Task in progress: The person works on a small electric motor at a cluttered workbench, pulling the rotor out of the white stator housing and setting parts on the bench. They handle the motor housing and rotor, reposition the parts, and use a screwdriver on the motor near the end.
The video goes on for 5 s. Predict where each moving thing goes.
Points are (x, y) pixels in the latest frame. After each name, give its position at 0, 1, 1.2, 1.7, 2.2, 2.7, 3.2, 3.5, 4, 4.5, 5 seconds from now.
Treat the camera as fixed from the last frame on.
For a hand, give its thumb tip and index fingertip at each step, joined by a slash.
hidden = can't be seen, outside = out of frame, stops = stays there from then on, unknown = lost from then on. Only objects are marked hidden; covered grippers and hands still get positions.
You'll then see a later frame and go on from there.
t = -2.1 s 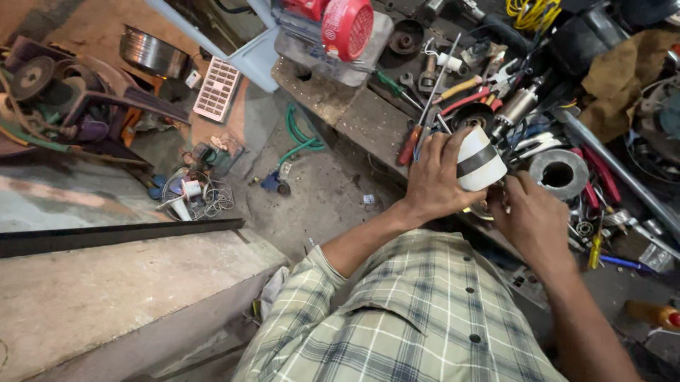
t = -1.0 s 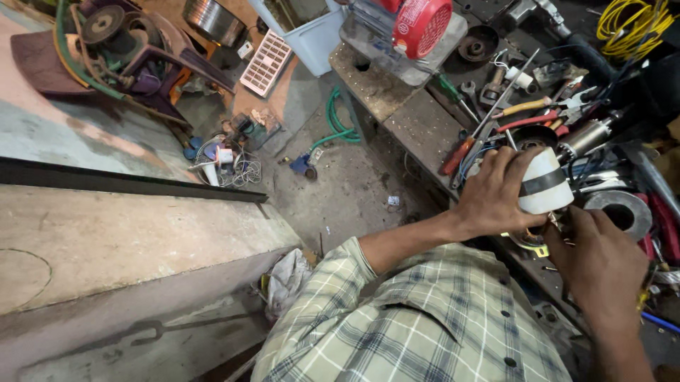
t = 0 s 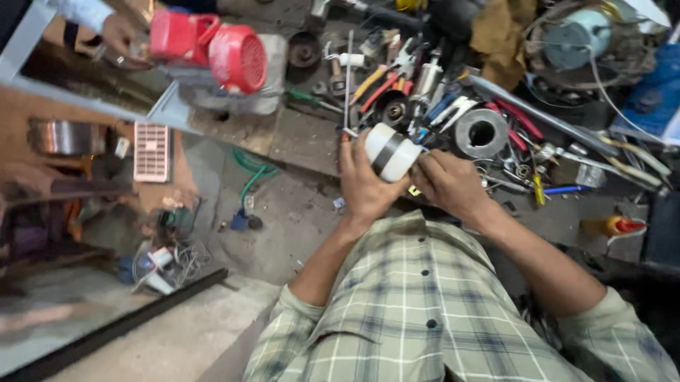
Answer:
white motor with a black band: (391, 153) (306, 171) (277, 179) (305, 170) (317, 140) stops
brown rag: (501, 40) (501, 40) (501, 40) (501, 40) (478, 17) (521, 16) (465, 107) (463, 84) (470, 64) (509, 71) (493, 77)
dark round metal end cover: (303, 50) (303, 50) (303, 50) (303, 50) (303, 50) (303, 50) (303, 50) (303, 50) (303, 50) (303, 50) (318, 43)
long thin metal bolt: hidden (333, 178) (324, 178) (413, 161) hidden hidden hidden hidden hidden hidden hidden
left hand: (408, 171)/(364, 129) (323, 186)/(285, 148) (292, 192)/(257, 151) (319, 164)/(304, 152) (312, 114)/(303, 118) (380, 100)/(371, 83) (464, 163)/(489, 130) (489, 113)/(477, 101) (498, 138)/(487, 79) (356, 82)/(346, 81) (324, 73)/(328, 53)
right hand: (415, 171)/(420, 164) (337, 180)/(332, 186) (346, 176)/(337, 182) (405, 173)/(398, 175) (459, 66)/(488, 34) (550, 32)/(553, 22) (510, 128)/(464, 109) (515, 122)/(460, 91) (504, 87)/(487, 70) (514, 82)/(521, 79) (502, 115)/(515, 103)

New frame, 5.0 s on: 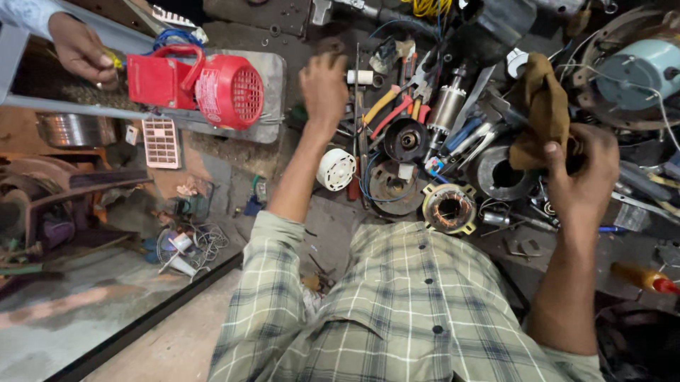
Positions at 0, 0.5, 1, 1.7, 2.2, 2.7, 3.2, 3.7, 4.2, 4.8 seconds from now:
brown rag: (547, 115) (540, 114) (541, 118) (546, 155) stops
dark round metal end cover: (330, 51) (364, 45) (364, 45) (364, 45) (364, 45) hidden hidden hidden hidden hidden
long thin metal bolt: hidden hidden hidden (400, 176) (378, 207) (358, 221) (351, 217) (325, 202) (288, 191) (277, 151)
left hand: (338, 81)/(342, 58) (301, 39)/(299, 30) (301, 33)/(298, 28) (392, 191)/(397, 184) (376, 199)/(384, 190) (348, 224)/(349, 215) (344, 226)/(344, 211) (321, 204)/(322, 194) (281, 190)/(283, 179) (283, 151)/(275, 143)
right hand: (551, 153)/(571, 140) (538, 155)/(557, 144) (523, 161)/(541, 148) (414, 178)/(406, 170) (386, 221)/(379, 215) (392, 239)/(389, 232) (382, 235)/(382, 227) (352, 216)/(352, 208) (307, 205)/(307, 197) (296, 133)/(299, 127)

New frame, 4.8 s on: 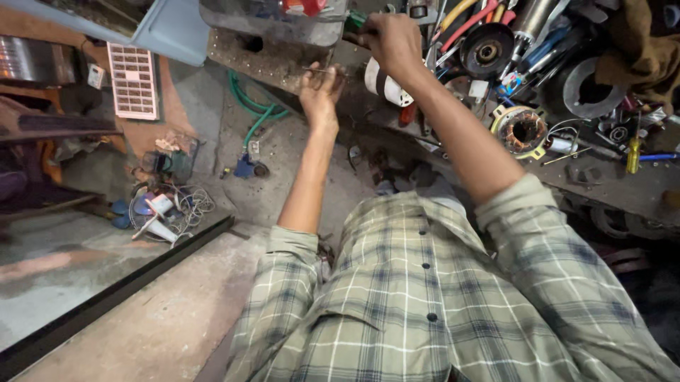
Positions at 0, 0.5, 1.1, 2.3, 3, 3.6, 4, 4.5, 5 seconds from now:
white motor with a black band: (387, 82) (393, 127) (386, 118) (387, 110) stops
long thin metal bolt: (322, 71) (362, 87) hidden (350, 107) (358, 109) (368, 110) hidden hidden hidden
left hand: (331, 70)/(318, 62) (370, 89)/(342, 72) (352, 113)/(322, 107) (353, 104)/(333, 94) (340, 106)/(343, 102) (361, 107)/(365, 103) (388, 109)/(357, 90) (357, 90)/(358, 88) (366, 86)/(367, 89)
right hand: (361, 38)/(365, 31) (412, 88)/(417, 87) (400, 87)/(403, 88) (387, 87)/(393, 87) (392, 86)/(399, 86) (389, 89)/(395, 87) (451, 100)/(451, 102) (420, 137)/(423, 134) (423, 138)/(424, 136)

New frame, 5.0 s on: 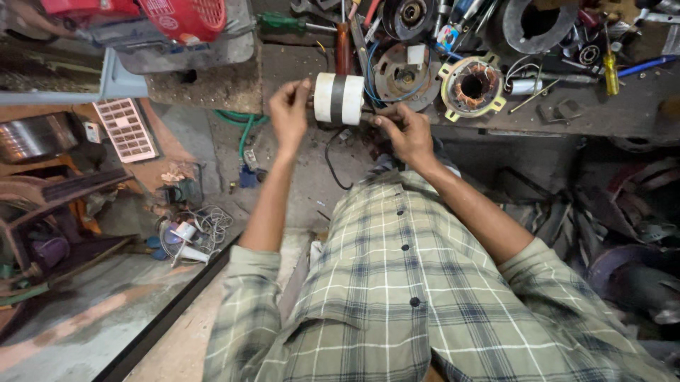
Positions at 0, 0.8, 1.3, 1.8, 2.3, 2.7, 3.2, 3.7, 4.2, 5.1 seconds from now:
white motor with a black band: (339, 99) (338, 89) (325, 95) (338, 120) (397, 156) (447, 150) (547, 193) (570, 191) (566, 176) (517, 184)
left hand: (307, 82)/(311, 83) (360, 108)/(299, 69) (315, 92)/(296, 73) (319, 128)/(322, 86) (360, 157)/(401, 100) (390, 169)/(436, 93) (484, 141)/(512, 122) (497, 116)/(539, 124) (513, 115)/(523, 96) (460, 106)/(508, 137)
right hand: (379, 118)/(381, 115) (395, 134)/(396, 132) (458, 126)/(459, 123) (553, 114)/(555, 113) (594, 120)/(605, 116) (596, 112)/(611, 98) outside/(546, 157) outside/(547, 165) outside/(539, 156) (573, 152)/(561, 140)

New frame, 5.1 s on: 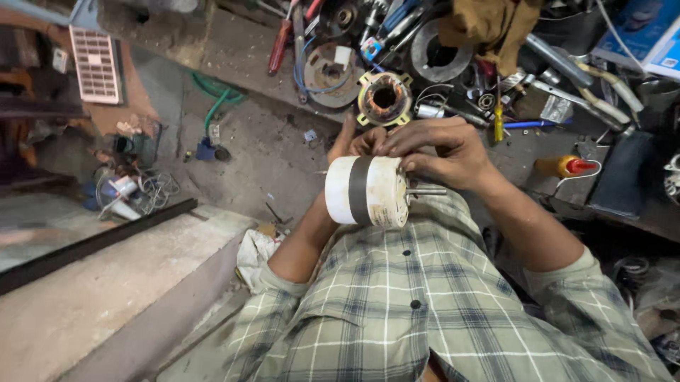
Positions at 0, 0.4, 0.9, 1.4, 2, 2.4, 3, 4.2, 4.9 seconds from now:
white motor with a black band: (367, 191) (370, 189) (343, 171) (357, 133) (319, 149) (336, 142) (364, 128) (359, 99) (351, 103)
brown rag: (492, 30) (492, 30) (492, 30) (492, 30) (472, 0) hidden hidden hidden hidden
red-handled pliers: hidden hidden hidden hidden hidden (473, 40) (478, 38) (418, 148) (425, 149)
left hand: (346, 113)/(375, 149) (336, 117)/(366, 152) (289, 139)/(315, 142) (310, 159)/(319, 144) (290, 149)/(317, 130) (309, 139)/(333, 124) (345, 121)/(361, 112) (342, 96)/(334, 82) (338, 98)/(332, 85)
right hand: (402, 168)/(396, 155) (413, 178)/(411, 164) (386, 166)/(388, 136) (362, 181)/(367, 115) (486, 3)/outside (478, 0)/outside (473, 73)/(494, 50) (428, 172)/(430, 134) (422, 162)/(435, 128)

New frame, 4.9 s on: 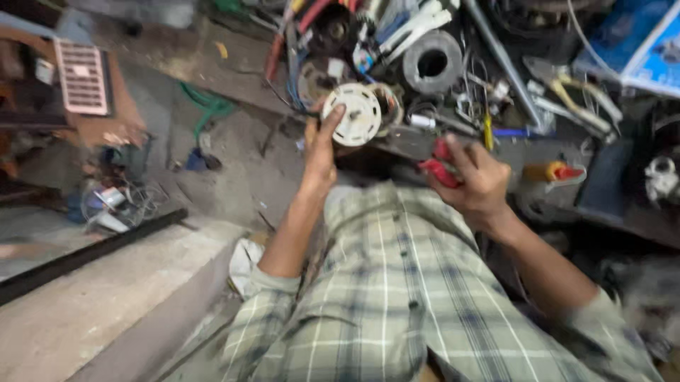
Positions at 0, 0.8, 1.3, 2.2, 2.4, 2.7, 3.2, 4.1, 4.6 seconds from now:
white motor with a black band: (353, 114) (365, 125) (370, 143) (403, 131) (402, 139) (403, 140) (415, 141) (406, 141) (401, 144)
red-handled pliers: (430, 159) (476, 45) stops
left hand: (341, 109)/(333, 95) (312, 110)/(371, 108) (356, 204)/(338, 102) (408, 159)/(401, 88) (409, 164)/(399, 99) (410, 165)/(397, 104) (423, 164)/(407, 102) (415, 156)/(398, 105) (410, 161)/(395, 107)
right hand: (426, 171)/(440, 138) (412, 143)/(392, 92) (378, 188)/(386, 93) (528, 178)/(562, 164) (526, 180)/(558, 170) (527, 193)/(558, 184) (490, 172)/(495, 168) (430, 157)/(437, 142) (418, 153)/(428, 134)

